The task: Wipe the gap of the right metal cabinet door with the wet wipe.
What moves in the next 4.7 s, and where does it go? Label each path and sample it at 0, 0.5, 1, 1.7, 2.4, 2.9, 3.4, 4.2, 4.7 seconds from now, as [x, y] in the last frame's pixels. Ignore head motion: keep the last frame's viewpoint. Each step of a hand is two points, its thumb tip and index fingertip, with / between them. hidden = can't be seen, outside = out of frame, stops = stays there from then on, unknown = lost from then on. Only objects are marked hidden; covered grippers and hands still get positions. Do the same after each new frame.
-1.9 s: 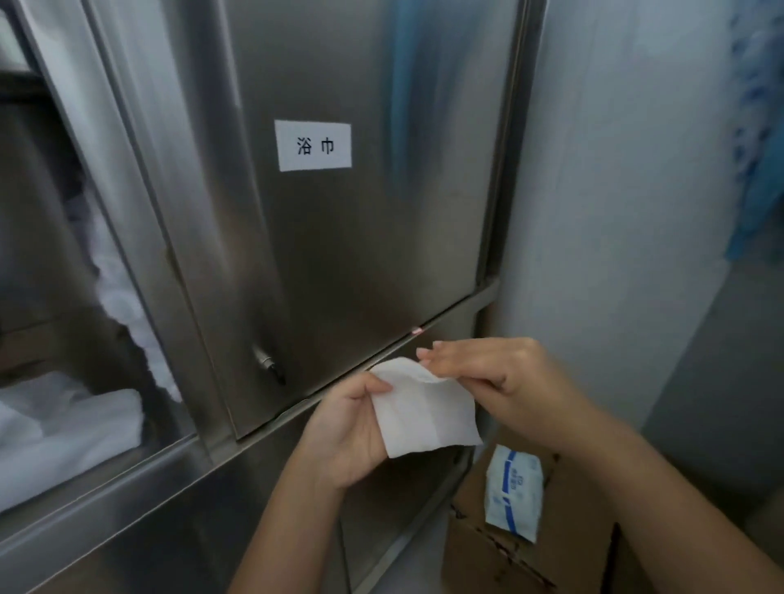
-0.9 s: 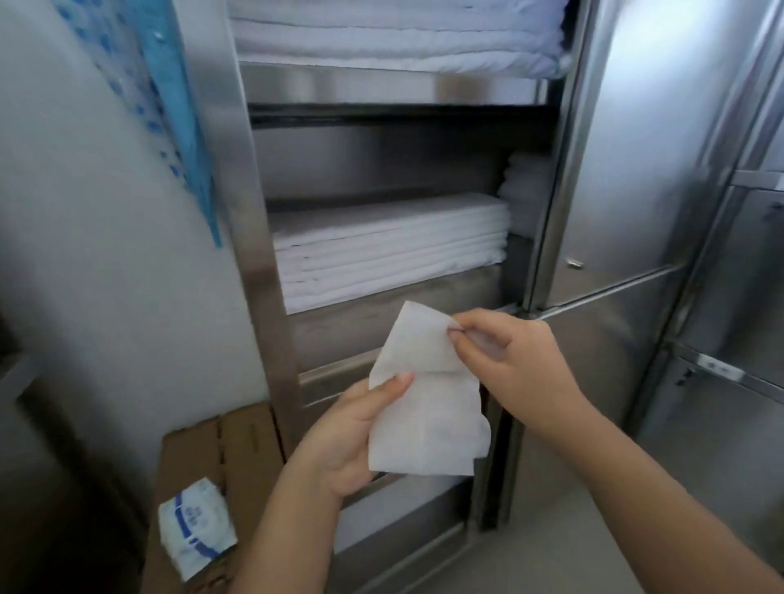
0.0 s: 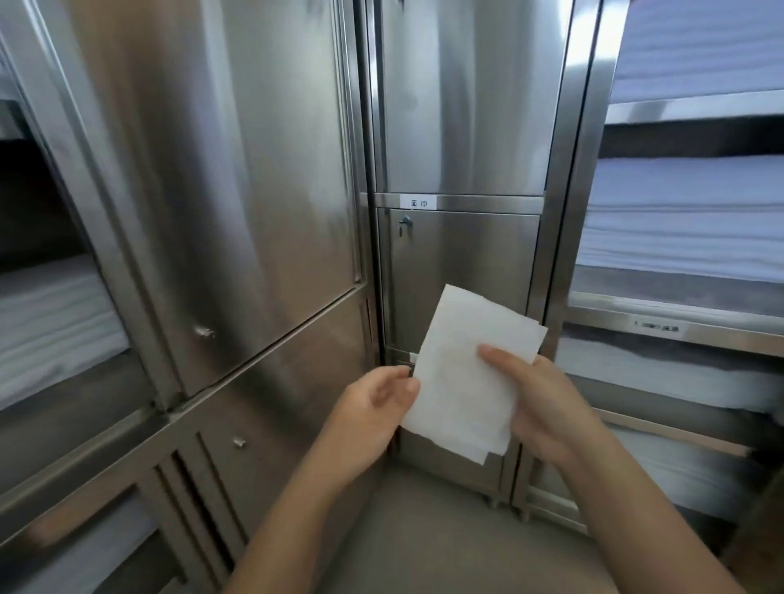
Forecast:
white wet wipe: [469, 371] [425, 281] [442, 232] [456, 141] [442, 43] outside [386, 13] [384, 10] outside
left hand: [421, 376]/[422, 368] [389, 287]/[386, 286] [415, 252]/[415, 241] [425, 156]/[424, 145] [392, 90]/[390, 82] [393, 88]/[394, 75] [373, 81]/[378, 64] [373, 86]/[377, 62] [368, 85]/[372, 59]
right hand: [476, 347]/[466, 341] [434, 262]/[427, 263] [448, 219]/[443, 218] [464, 126]/[463, 121] [447, 42]/[447, 35] [407, 4]/outside [368, 34]/[363, 9] [364, 33]/outside [359, 6]/outside

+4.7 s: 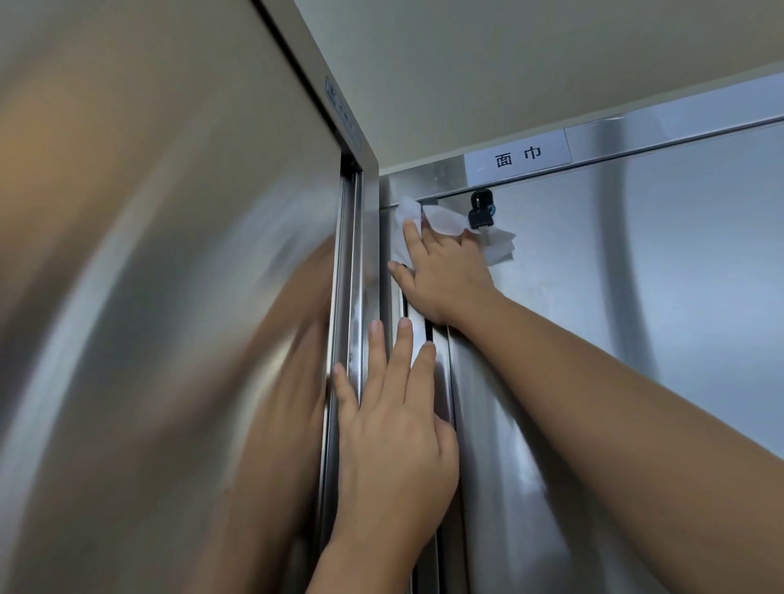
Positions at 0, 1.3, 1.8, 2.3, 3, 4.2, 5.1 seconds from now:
white wet wipe: [447, 229] [453, 243] [447, 219] [456, 281] [462, 260] [468, 279] [469, 308]
left hand: [425, 414]/[429, 349] [427, 430]/[422, 361] [444, 457]/[424, 395] [454, 500]/[433, 423] [450, 541]/[441, 451] [453, 557]/[443, 459] [465, 558]/[445, 464]
right hand: [394, 259]/[410, 215] [387, 276]/[408, 227] [381, 244]/[402, 207] [391, 310]/[405, 256] [389, 295]/[398, 244] [390, 314]/[402, 260] [389, 340]/[403, 284]

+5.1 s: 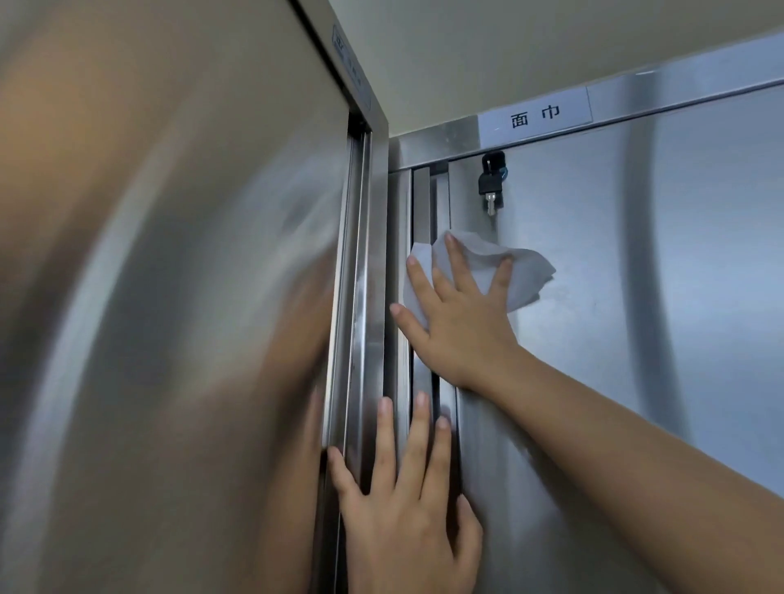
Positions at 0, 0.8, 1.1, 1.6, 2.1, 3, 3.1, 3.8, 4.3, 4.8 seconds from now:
white wet wipe: [475, 272] [480, 380] [479, 365] [481, 422] outside [486, 516] [485, 557] [484, 499] [477, 375] [476, 290]
left hand: [459, 505]/[444, 421] outside/[432, 507] outside/[427, 528] outside outside outside outside outside/[388, 565] [424, 584]/[377, 461] [414, 468]/[379, 377]
right hand: [394, 302]/[410, 247] [389, 415]/[404, 344] [390, 392]/[409, 327] [385, 454]/[405, 379] outside/[416, 574] [393, 552]/[414, 473] outside/[414, 507] [395, 540]/[412, 462] [389, 415]/[411, 355] [393, 312]/[411, 255]

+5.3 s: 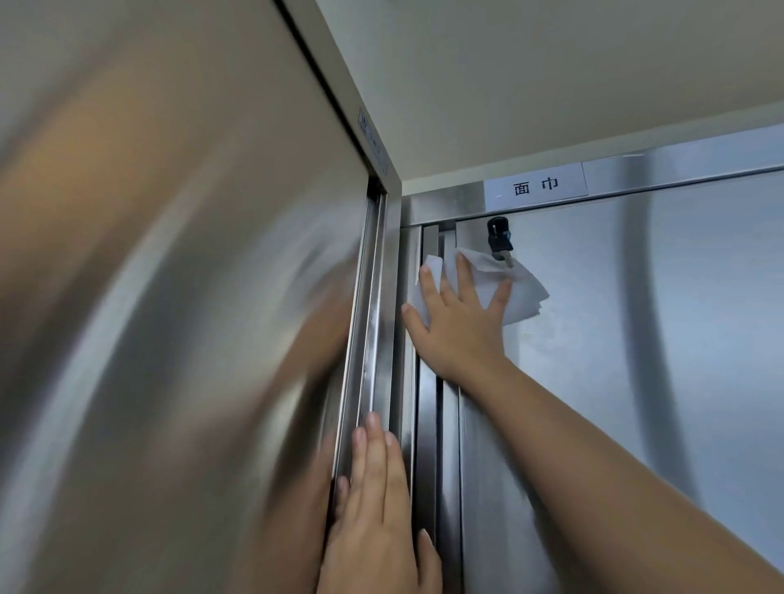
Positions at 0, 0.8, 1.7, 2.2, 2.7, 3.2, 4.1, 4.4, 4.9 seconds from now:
white wet wipe: [480, 288] [480, 339] [487, 557] outside outside outside outside [439, 383] [440, 344]
left hand: [426, 544]/[396, 438] [421, 570]/[385, 460] outside outside outside outside [402, 550]/[427, 544] [465, 407]/[465, 364] [481, 343]/[473, 323]
right hand: [407, 301]/[424, 259] [405, 353]/[419, 307] outside/[417, 509] outside outside outside [595, 520]/[574, 450] [608, 489]/[577, 396] [558, 409]/[549, 354]

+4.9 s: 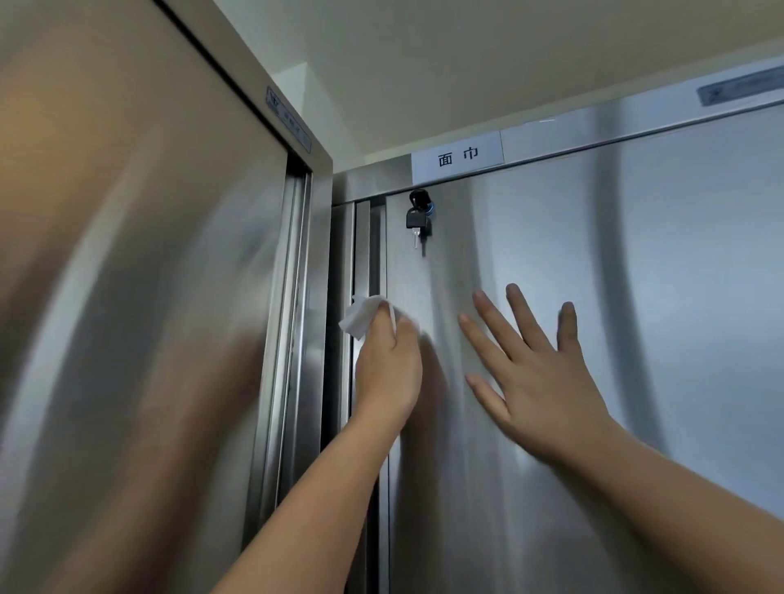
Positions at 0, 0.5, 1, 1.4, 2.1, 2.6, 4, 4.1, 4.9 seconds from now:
white wet wipe: [366, 316] [392, 270] [381, 237] [399, 246] [402, 246] [408, 261] [404, 267] [405, 280] [402, 265]
left hand: [402, 312]/[400, 294] [408, 298]/[417, 263] [420, 281]/[410, 247] [415, 294]/[404, 268] [419, 288]/[410, 269] [425, 301]/[416, 286] [419, 315]/[404, 262] [420, 326]/[401, 272] [418, 303]/[399, 242]
right hand: [473, 367]/[470, 318] [457, 318]/[463, 276] [438, 270]/[407, 235] [407, 238]/[412, 223] [421, 217]/[414, 204] [412, 217]/[382, 208] [408, 225]/[400, 225] [414, 236]/[409, 236] [402, 237]/[393, 245]

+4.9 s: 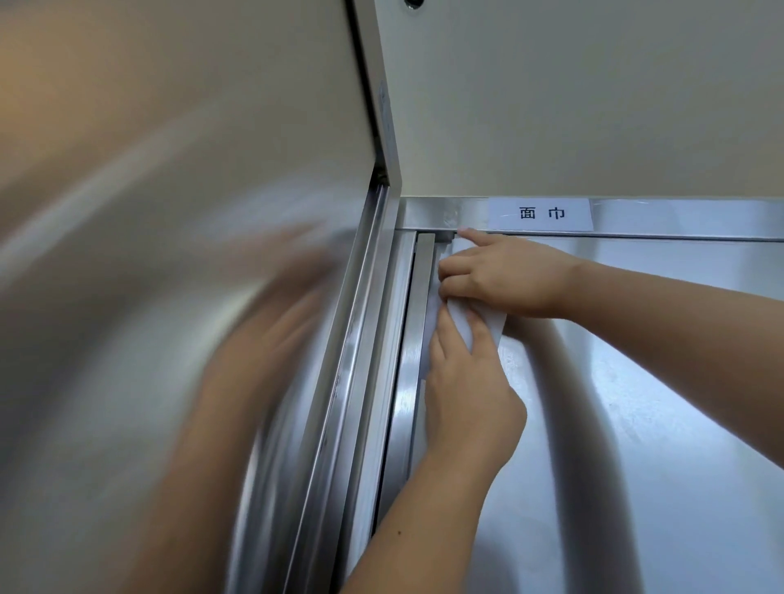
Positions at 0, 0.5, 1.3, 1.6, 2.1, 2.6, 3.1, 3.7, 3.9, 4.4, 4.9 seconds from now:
white wet wipe: [463, 312] [466, 328] [469, 358] [470, 371] [461, 433] [461, 460] [434, 460] [439, 493] [433, 554] outside outside
left hand: [481, 361]/[472, 286] [516, 371]/[488, 347] [529, 424]/[498, 378] [531, 443]/[495, 389] [547, 550]/[495, 493] [497, 524]/[455, 498] unknown
right hand: [466, 281]/[448, 287] [469, 281]/[458, 291] [456, 329]/[446, 310] [450, 339]/[448, 324] [447, 389]/[439, 371] [449, 419]/[443, 383] [443, 453]/[431, 428] [446, 483]/[431, 458] [440, 548]/[430, 515] outside/[420, 589] outside

